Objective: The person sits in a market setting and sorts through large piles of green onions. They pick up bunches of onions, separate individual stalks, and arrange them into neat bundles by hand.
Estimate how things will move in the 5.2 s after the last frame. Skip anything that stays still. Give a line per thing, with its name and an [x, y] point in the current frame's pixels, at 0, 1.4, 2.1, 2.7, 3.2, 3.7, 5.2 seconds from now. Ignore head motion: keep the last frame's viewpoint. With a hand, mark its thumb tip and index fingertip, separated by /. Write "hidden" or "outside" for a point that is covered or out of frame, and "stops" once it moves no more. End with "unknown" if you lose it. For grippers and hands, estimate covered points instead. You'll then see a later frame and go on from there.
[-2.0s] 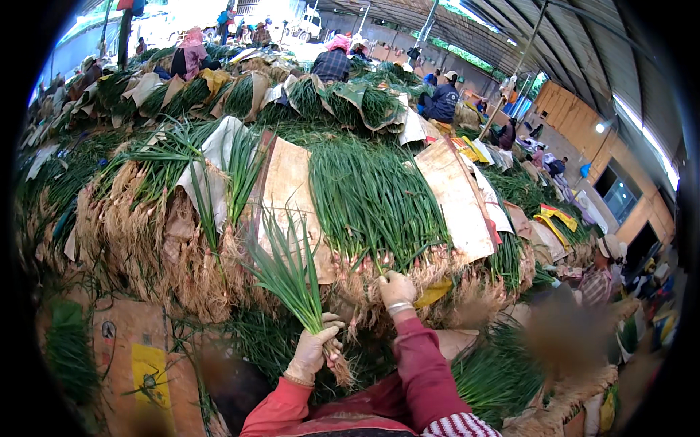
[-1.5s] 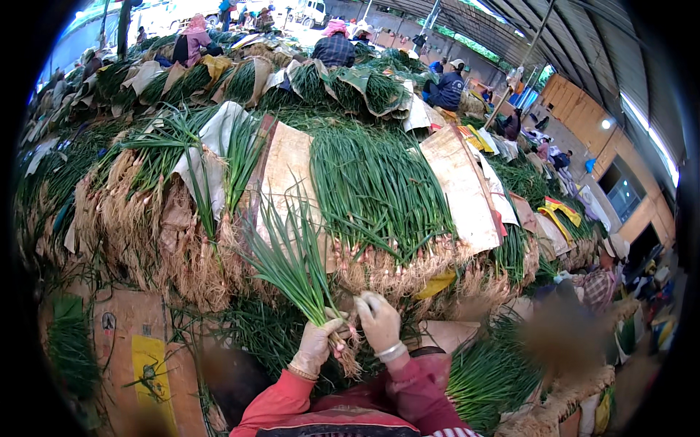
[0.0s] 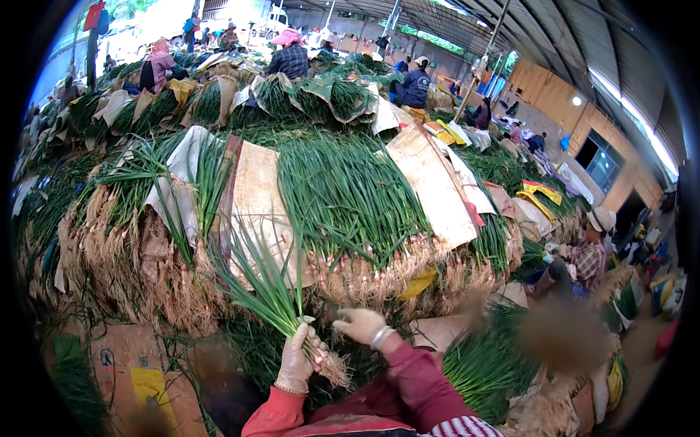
single green onion: hidden [376, 237] [376, 237] [376, 237] [376, 243] [373, 235] [308, 282]
left hand: [304, 324]/[309, 322] [326, 332]/[325, 330] [327, 337]/[326, 336] [302, 327]/[305, 318] [310, 329]/[308, 312] [308, 329]/[306, 313] [324, 332]/[327, 327]
right hand: [340, 311]/[345, 307] [322, 311]/[317, 321] [316, 316]/[323, 312] [339, 333]/[343, 334] [361, 298]/[366, 300] [357, 296]/[360, 293] [328, 321]/[332, 327]

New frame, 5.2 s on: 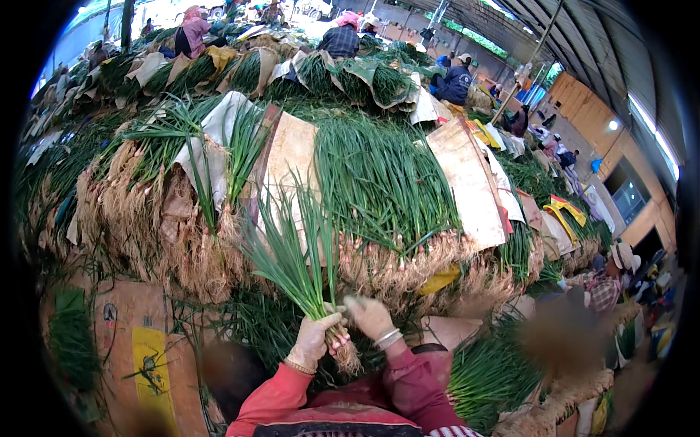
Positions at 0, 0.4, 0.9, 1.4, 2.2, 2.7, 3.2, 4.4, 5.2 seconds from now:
single green onion: [330, 262] [337, 261] [335, 252] [246, 158] [246, 158] [246, 158] [246, 158] hidden hidden
single green onion: hidden hidden hidden hidden [373, 222] [333, 250] [341, 253] [236, 153] hidden
right hand: [345, 304]/[347, 311] [340, 307]/[331, 313] [351, 311]/[350, 312] [283, 214]/[285, 200] [376, 289]/[378, 287] [331, 287]/[327, 297] [340, 298]/[338, 304] [269, 189]/[272, 178] [410, 247]/[415, 244]

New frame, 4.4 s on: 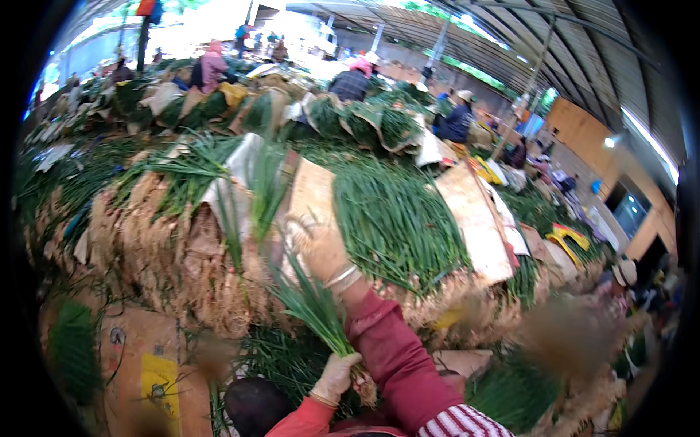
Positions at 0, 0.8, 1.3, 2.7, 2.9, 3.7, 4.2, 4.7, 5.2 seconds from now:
bunch of green onions: [326, 326] [324, 330] [341, 323] [334, 333] [337, 330] [331, 328] [325, 331] [317, 349] [318, 357]
single green onion: hidden hidden hidden hidden [432, 275] [359, 318] [351, 321] [341, 331] [341, 318]
left hand: [361, 357]/[363, 352] [359, 352]/[359, 345] [372, 348]/[375, 339] [360, 355]/[357, 343] [364, 353]/[364, 339] [359, 349]/[357, 347] [353, 355]/[355, 351] [345, 370]/[348, 366] [346, 379]/[347, 379]
right hand: [299, 237]/[299, 226] [424, 287]/[428, 283] [433, 295]/[430, 303] [385, 331]/[390, 334] [416, 298]/[423, 305] [370, 353]/[369, 352] [354, 337]/[351, 347] [362, 362]/[363, 363] [347, 356]/[346, 350]

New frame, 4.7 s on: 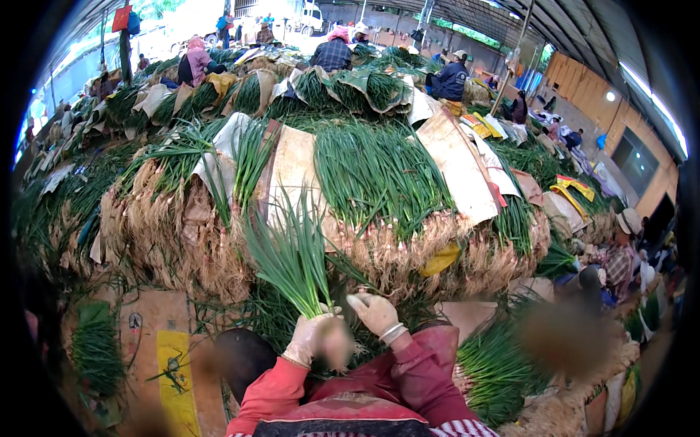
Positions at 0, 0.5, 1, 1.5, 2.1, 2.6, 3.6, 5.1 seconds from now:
bunch of green onions: [303, 292] [302, 298] [305, 301] [314, 302] [308, 295] [303, 290] [299, 286] [298, 288]
single green onion: [324, 273] [326, 262] [328, 259] hidden hidden hidden hidden hidden
single green onion: hidden hidden hidden [343, 204] [314, 263] hidden hidden hidden
single green onion: hidden hidden hidden hidden hidden [368, 218] [324, 231] [317, 255]
left hand: [330, 312]/[334, 308] [329, 319]/[332, 321] [334, 319]/[336, 319] [344, 319]/[346, 309] [338, 313]/[339, 303] [334, 309]/[335, 298] [327, 301]/[327, 291] [325, 304]/[330, 303]
right hand: [347, 304]/[351, 307] [334, 300]/[334, 294] [342, 302]/[350, 302] [344, 243]/[339, 242] [351, 296]/[355, 288] [360, 246]/[367, 245] [379, 251]/[381, 244] [328, 285]/[317, 296]

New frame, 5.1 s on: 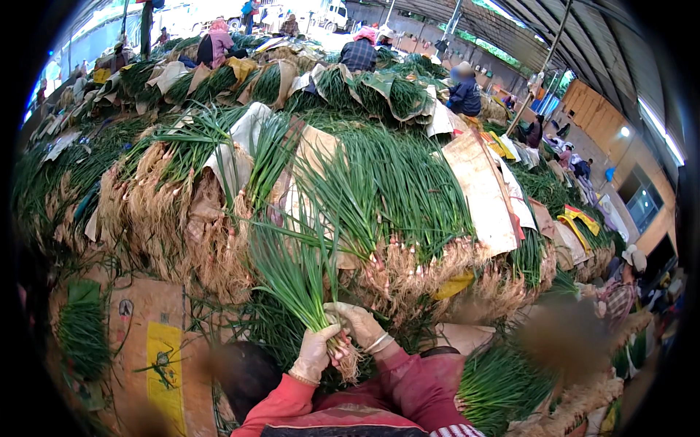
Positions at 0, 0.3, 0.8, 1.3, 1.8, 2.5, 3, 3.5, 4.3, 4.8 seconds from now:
single green onion: hidden hidden hidden hidden hidden hidden hidden hidden [341, 226] [353, 252]
left hand: [337, 325]/[341, 324] [334, 325]/[339, 325] [341, 326]/[343, 327] [348, 322]/[349, 309] [342, 319]/[345, 311] [338, 324]/[339, 328] [340, 326]/[342, 324] [344, 327]/[346, 321] [338, 325]/[341, 309] [338, 323]/[338, 316]
right hand: [341, 306]/[328, 314] [342, 300]/[331, 298] [350, 291]/[352, 288] [367, 263]/[376, 260] [387, 265]/[389, 273] [339, 303]/[332, 314] [344, 309]/[345, 312] [344, 306]/[333, 311] [360, 270]/[368, 268] [376, 298]/[381, 291]

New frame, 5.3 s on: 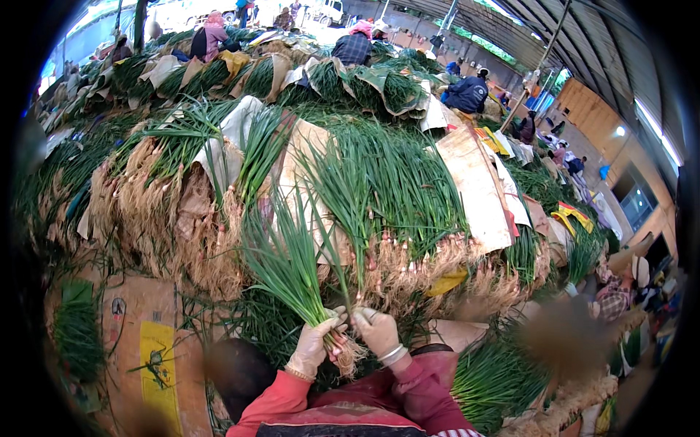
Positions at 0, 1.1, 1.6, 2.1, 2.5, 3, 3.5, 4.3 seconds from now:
bunch of green onions: [305, 300] [312, 300] [306, 299] [291, 299] [299, 298] [306, 299] [308, 301] [312, 302]
single green onion: hidden hidden hidden [359, 236] [358, 239] [363, 246] [330, 272] [336, 274]
left hand: [334, 319]/[336, 316] [340, 325]/[345, 319] [335, 323]/[339, 308] [324, 321]/[325, 303] [328, 321]/[329, 304] [336, 321]/[336, 309] [340, 324]/[342, 319] [339, 332]/[338, 327]
right hand: [356, 315]/[354, 317] [342, 309]/[337, 311] [356, 291]/[363, 287] [380, 270]/[380, 270] [388, 280]/[400, 267] [380, 290]/[385, 285] [347, 328]/[349, 328] [339, 292]/[337, 292]

